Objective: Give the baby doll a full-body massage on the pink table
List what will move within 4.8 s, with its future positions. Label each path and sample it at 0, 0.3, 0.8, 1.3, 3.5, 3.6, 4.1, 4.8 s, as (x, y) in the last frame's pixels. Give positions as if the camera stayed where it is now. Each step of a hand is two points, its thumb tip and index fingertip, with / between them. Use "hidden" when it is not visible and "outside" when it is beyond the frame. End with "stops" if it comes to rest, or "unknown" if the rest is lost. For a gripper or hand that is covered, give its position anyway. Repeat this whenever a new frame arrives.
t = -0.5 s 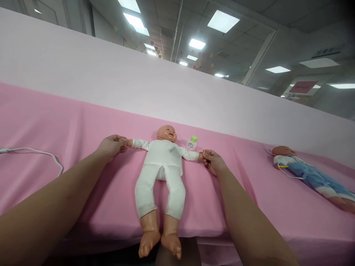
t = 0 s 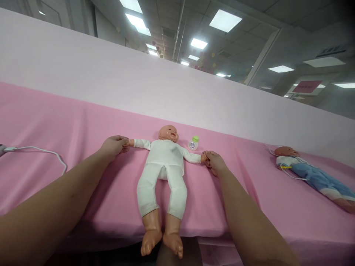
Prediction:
left hand: (130, 141)/(128, 141) (131, 144)/(129, 141) (133, 142)/(132, 142) (130, 143)/(128, 139) (123, 144)/(121, 138) (124, 145)/(122, 140) (129, 147)/(120, 146) (132, 137)/(126, 136)
right hand: (203, 151)/(205, 155) (203, 154)/(203, 154) (201, 153)/(203, 156) (203, 155)/(202, 154) (204, 155)/(207, 153) (203, 155)/(205, 153) (201, 155)/(206, 153) (204, 147)/(206, 147)

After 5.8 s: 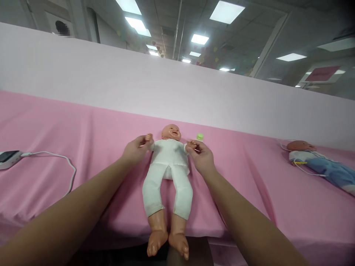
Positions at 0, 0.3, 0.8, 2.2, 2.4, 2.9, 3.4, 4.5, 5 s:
left hand: (151, 142)/(151, 141) (131, 135)/(132, 140) (143, 136)/(142, 139) (147, 139)/(144, 139) (158, 157)/(164, 153) (152, 142)/(151, 141) (143, 139)/(141, 138) (136, 138)/(134, 139) (159, 156)/(162, 152)
right hand: (189, 148)/(190, 142) (206, 147)/(206, 145) (205, 144)/(210, 140) (194, 151)/(199, 143) (185, 162)/(178, 154) (195, 149)/(196, 143) (203, 144)/(208, 142) (205, 149)/(207, 148) (185, 160)/(178, 153)

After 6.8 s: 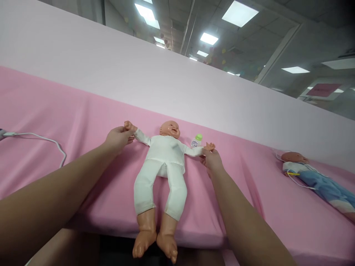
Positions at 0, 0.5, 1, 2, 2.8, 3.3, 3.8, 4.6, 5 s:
left hand: (136, 129)/(133, 132) (148, 136)/(145, 132) (156, 151)/(160, 147) (155, 148)/(156, 145) (136, 131)/(134, 134) (133, 132)/(129, 133) (134, 131)/(131, 132) (139, 133)/(135, 135) (140, 133)/(136, 135)
right hand: (201, 148)/(205, 145) (189, 150)/(193, 141) (179, 158)/(174, 152) (183, 156)/(182, 149) (195, 148)/(196, 148) (199, 150)/(200, 146) (199, 149)/(200, 147) (195, 149)/(196, 148) (195, 149)/(195, 148)

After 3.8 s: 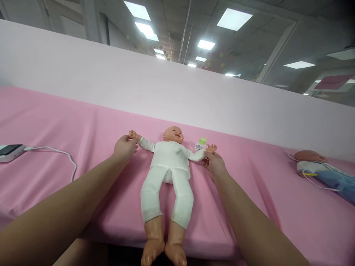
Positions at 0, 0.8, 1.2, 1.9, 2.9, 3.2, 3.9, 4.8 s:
left hand: (139, 139)/(136, 140) (144, 140)/(140, 142) (144, 140)/(141, 143) (145, 141)/(142, 143) (144, 141)/(141, 143) (151, 145)/(149, 144) stops
right hand: (204, 152)/(205, 151) (200, 153)/(200, 152) (200, 153)/(200, 152) (199, 153)/(199, 153) (200, 152)/(200, 152) (196, 154)/(197, 149) (196, 155)/(198, 152) (196, 155)/(197, 153)

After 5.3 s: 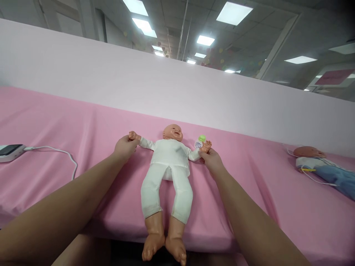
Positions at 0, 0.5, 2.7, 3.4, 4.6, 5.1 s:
right hand: (199, 152)/(200, 150) (206, 152)/(212, 148) (198, 151)/(199, 152) (183, 160)/(178, 150) (202, 152)/(204, 150) (202, 149)/(204, 147)

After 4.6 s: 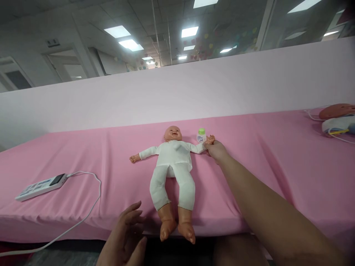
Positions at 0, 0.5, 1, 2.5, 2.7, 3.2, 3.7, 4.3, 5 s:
baby doll in white outfit: (172, 161) (172, 161) (172, 160) (174, 165) (175, 165) (178, 165) (176, 167) (175, 171) (176, 172)
right hand: (203, 144)/(206, 142) (201, 142)/(204, 140) (182, 154)/(176, 148) (201, 140)/(202, 137) (184, 154)/(178, 146) (197, 142)/(196, 135) (210, 149)/(219, 147) (197, 144)/(201, 135) (194, 145)/(194, 139)

